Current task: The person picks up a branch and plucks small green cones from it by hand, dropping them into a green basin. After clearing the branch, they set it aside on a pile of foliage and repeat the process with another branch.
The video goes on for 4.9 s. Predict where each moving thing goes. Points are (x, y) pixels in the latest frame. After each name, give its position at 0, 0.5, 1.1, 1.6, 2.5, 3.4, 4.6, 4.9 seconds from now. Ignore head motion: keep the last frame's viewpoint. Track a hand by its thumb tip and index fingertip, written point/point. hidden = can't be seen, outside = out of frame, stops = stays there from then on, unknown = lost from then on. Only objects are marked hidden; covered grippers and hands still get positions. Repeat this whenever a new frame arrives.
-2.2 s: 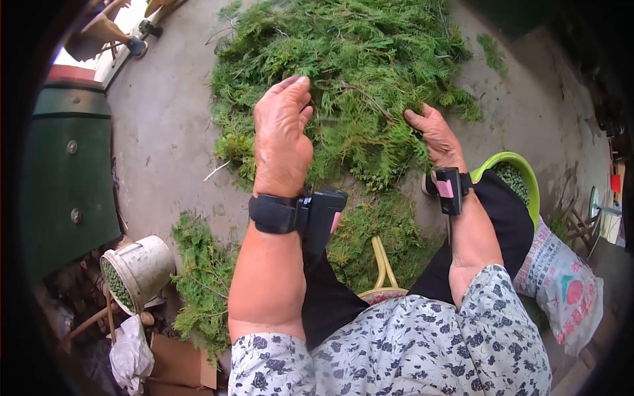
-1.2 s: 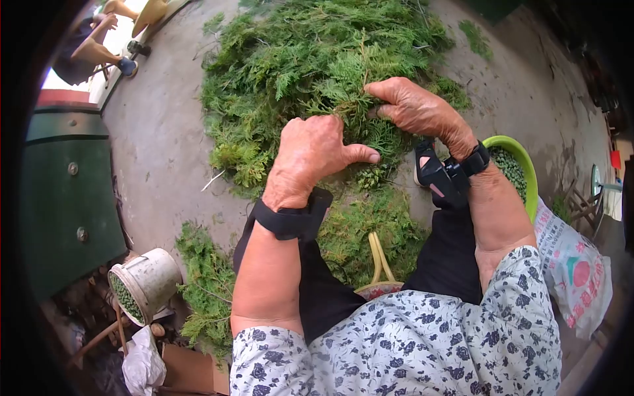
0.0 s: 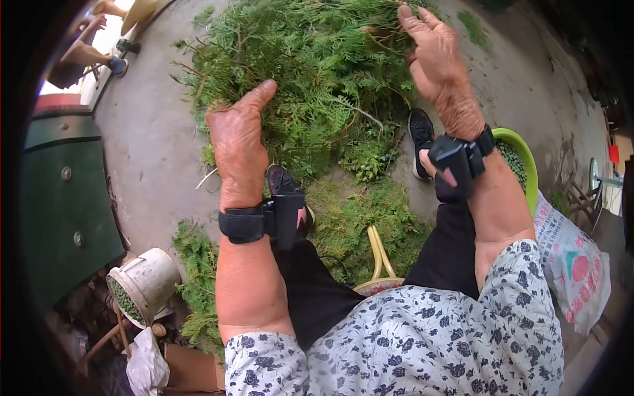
bunch of green cypress branches: (277, 94) (280, 66) (249, 91) (231, 101) (235, 104) (240, 104) (188, 138) (186, 140)
left hand: (268, 83)/(265, 76) (288, 103)/(271, 70) (230, 129)/(224, 95) (217, 136)/(210, 104) (228, 92)/(227, 93) (237, 131)/(222, 107) (188, 160)/(175, 145) (185, 165)/(175, 149)
right hand: (397, 4)/(384, 2) (299, 104)/(288, 83) (381, 104)/(383, 97) (323, 140)/(334, 108) (405, 70)/(385, 62) (254, 146)/(257, 125) (349, 145)/(348, 147) (371, 131)/(374, 123)

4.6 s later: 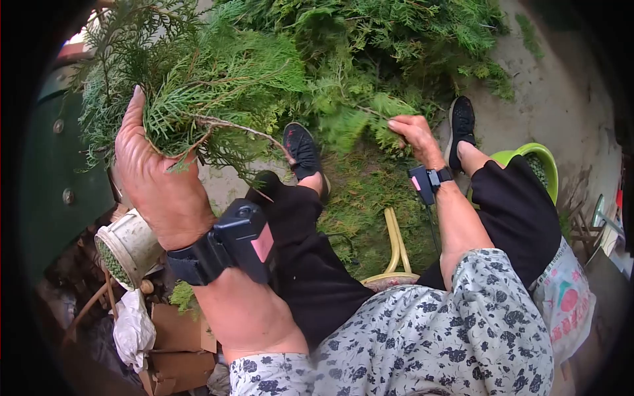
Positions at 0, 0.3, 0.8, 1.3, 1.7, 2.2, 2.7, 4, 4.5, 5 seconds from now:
bunch of green cypress branches: (188, 89) (187, 90) (187, 94) (185, 91) (196, 90) (207, 78) (196, 87) (162, 199) (173, 314) (203, 300)
left hand: (186, 123)/(167, 100) (182, 129)/(168, 106) (182, 133)/(163, 103) (196, 122)/(145, 99) (192, 131)/(180, 112) (205, 117)/(200, 94) (179, 124)/(161, 88) (160, 298)/(158, 277) (190, 355)/(185, 344) (223, 312)/(213, 317)
right hand: (390, 121)/(387, 123) (415, 110)/(419, 102) (340, 78)/(350, 86) (335, 70)/(339, 71) (403, 134)/(403, 126) (384, 128)/(404, 109) (417, 118)/(408, 92) (236, 363)/(203, 379) (251, 326)/(240, 330) (251, 324)/(239, 328)

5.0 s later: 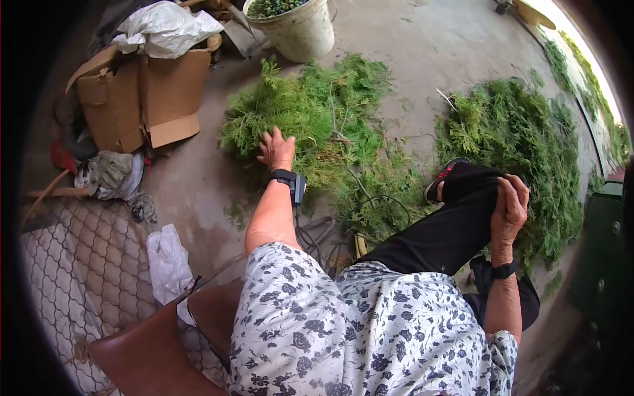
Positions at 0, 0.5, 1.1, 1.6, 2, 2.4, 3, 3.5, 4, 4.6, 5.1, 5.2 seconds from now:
bunch of green cypress branches: (277, 111) (307, 107) stops
forked cypress branch with gray stem: hidden hidden hidden hidden hidden hidden (570, 199) (569, 209) (551, 217) (576, 220) (606, 216) (611, 217)
left hand: (290, 139)/(270, 128) (360, 144)/(354, 129) (396, 139)/(394, 131) (477, 128)/(478, 118) (579, 166)/(578, 163) (555, 179)/(553, 175) (567, 176)/(564, 174) (566, 172)/(564, 171) (563, 174)/(559, 169) (557, 170)/(551, 161) (565, 189)/(554, 171) (569, 188)/(564, 178)
right hand: (502, 187)/(502, 179) (519, 223)/(530, 212) (521, 268)/(523, 264) (521, 266)/(521, 261) (517, 269)/(515, 266) (520, 244)/(517, 242) (513, 208)/(510, 209) (514, 221)/(504, 222) (483, 222)/(476, 224) (498, 222)/(490, 228) (527, 228)/(528, 224) (532, 230)/(533, 226)

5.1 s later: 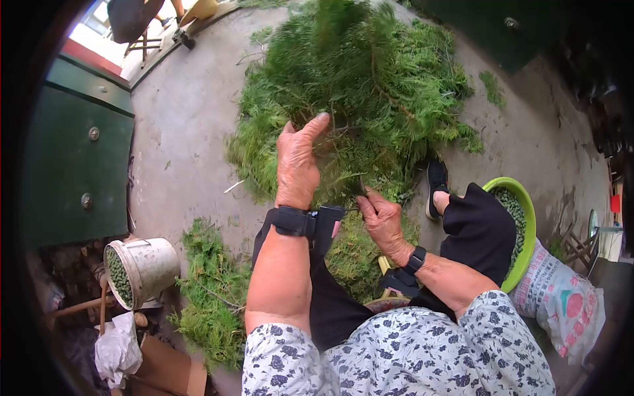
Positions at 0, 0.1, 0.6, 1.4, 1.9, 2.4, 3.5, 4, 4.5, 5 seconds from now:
forked cypress branch with gray stem: (337, 89) (334, 79) (333, 63) (399, 47) (379, 57) (357, 60) (372, 64) (325, 99) (270, 116) (240, 115)
left hand: (325, 115)/(305, 116) (322, 110)/(312, 106) (311, 103)/(317, 105) (344, 127)/(345, 110) (348, 123)/(348, 110) (335, 108)/(339, 105) (356, 135)/(355, 118) (306, 146)/(309, 118) (261, 148)/(264, 118) (274, 147)/(270, 140)
right hand: (361, 198)/(361, 187) (365, 195)/(364, 185) (361, 165)/(360, 164) (415, 79)/(425, 69) (411, 89)/(405, 69) (442, 82)/(440, 64) (385, 104)/(383, 94) (399, 104)/(389, 91) (431, 134)/(429, 130) (417, 138)/(410, 134)

